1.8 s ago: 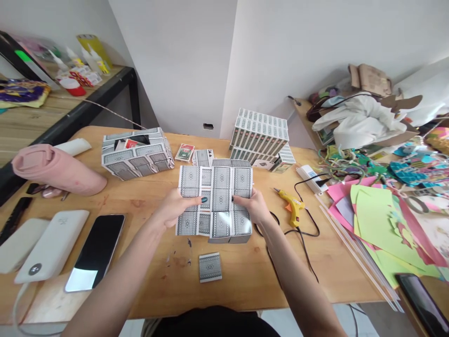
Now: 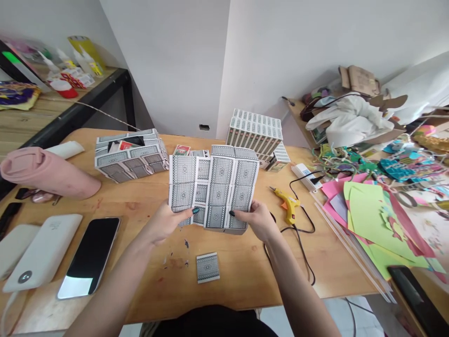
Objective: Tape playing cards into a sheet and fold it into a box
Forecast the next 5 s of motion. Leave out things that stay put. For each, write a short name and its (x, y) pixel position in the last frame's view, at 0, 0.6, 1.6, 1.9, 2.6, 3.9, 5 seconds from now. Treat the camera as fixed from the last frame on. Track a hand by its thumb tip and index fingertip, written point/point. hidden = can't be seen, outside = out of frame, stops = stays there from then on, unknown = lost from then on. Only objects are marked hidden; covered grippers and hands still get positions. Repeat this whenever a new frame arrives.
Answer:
sheet of joined playing cards: (213, 191) (210, 194) (211, 192) (208, 205) (210, 206) (206, 217) (211, 214)
left hand: (199, 209)/(199, 200) (198, 211)/(199, 200) (193, 197)/(196, 188) (193, 196)/(195, 189) (197, 200)/(200, 193) (196, 195)/(195, 192) (202, 191)/(200, 189)
right hand: (233, 214)/(233, 204) (223, 213)/(223, 201) (227, 212)/(226, 200) (233, 201)/(231, 192) (229, 204)/(229, 195) (228, 198)/(227, 190) (231, 195)/(231, 189)

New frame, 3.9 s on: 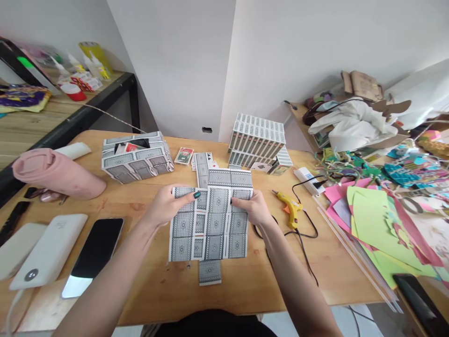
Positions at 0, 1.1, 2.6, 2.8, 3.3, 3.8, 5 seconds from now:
sheet of joined playing cards: (210, 219) (214, 216) (236, 215) (240, 213) (243, 211) (227, 194) (233, 213)
left hand: (199, 197)/(199, 195) (205, 193)/(204, 192) (224, 227)/(233, 230) (226, 226)/(238, 234) (224, 224)/(237, 231) (202, 196)/(209, 193) (206, 227)/(220, 230)
right hand: (231, 201)/(231, 193) (234, 198)/(234, 192) (246, 201)/(251, 200) (247, 200)/(253, 200) (246, 198)/(247, 201) (239, 202)/(240, 191) (245, 209)/(245, 198)

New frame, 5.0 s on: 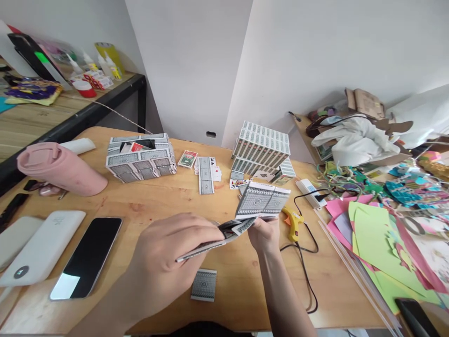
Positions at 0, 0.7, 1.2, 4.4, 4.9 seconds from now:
sheet of joined playing cards: (239, 223) (235, 210) (233, 210) (183, 199) (196, 202)
left hand: (212, 237)/(228, 241) (204, 218)/(214, 221) (205, 212)/(210, 213) unknown
right hand: (250, 219)/(249, 207) (243, 216)/(244, 206) (239, 215)/(241, 211) (215, 216)/(200, 201) (216, 210)/(205, 206)

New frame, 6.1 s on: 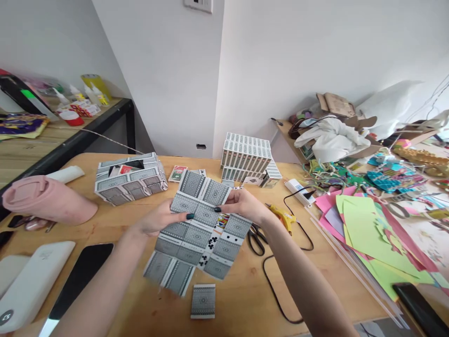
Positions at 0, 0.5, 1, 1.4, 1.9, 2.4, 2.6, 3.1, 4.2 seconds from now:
sheet of joined playing cards: (196, 232) (197, 241) (196, 241) (193, 216) (202, 223) stops
left hand: (190, 215)/(196, 206) (187, 217)/(190, 211) (190, 216)/(193, 210) (181, 215)/(188, 214) (172, 237)/(190, 233) (184, 239)/(191, 231) (186, 236)/(192, 231) (197, 235)/(191, 239) (195, 232)/(192, 235)
right hand: (222, 210)/(215, 206) (219, 214)/(215, 212) (219, 214)/(219, 215) (233, 200)/(229, 193) (220, 227)/(218, 220) (215, 230)/(215, 224) (215, 230)/(215, 224) (214, 229)/(213, 225) (211, 236)/(212, 234)

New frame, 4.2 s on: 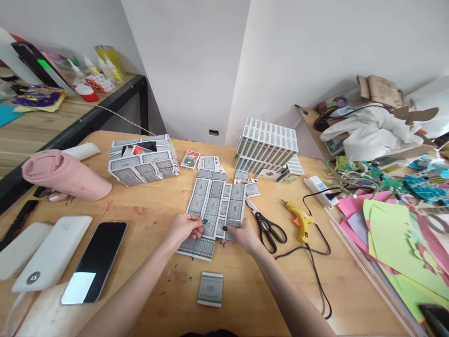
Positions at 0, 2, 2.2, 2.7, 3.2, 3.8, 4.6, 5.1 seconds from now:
left hand: (205, 222)/(202, 223) (205, 222)/(203, 225) (204, 222)/(203, 225) (206, 222)/(203, 225) (212, 225)/(203, 226) (209, 223)/(203, 226) (201, 246)/(209, 231) (184, 245)/(207, 235)

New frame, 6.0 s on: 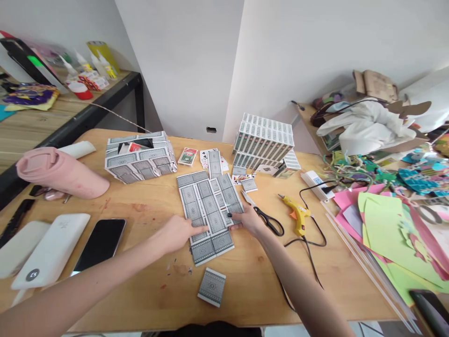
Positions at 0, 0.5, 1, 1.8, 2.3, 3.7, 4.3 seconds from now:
sheet of joined playing cards: (209, 213) (209, 213) (208, 212) (208, 219) (210, 220) (206, 220) (205, 222)
left hand: (186, 231)/(207, 229) (187, 231)/(207, 229) (186, 230)/(205, 227) (181, 227)/(195, 227) (189, 224)/(200, 216) (196, 214)/(197, 193) unknown
right hand: (229, 216)/(228, 208) (229, 217)/(229, 212) (230, 218)/(229, 215) (225, 208)/(225, 202) (229, 208)/(226, 205) (228, 197)/(229, 200) (224, 196)/(225, 197)

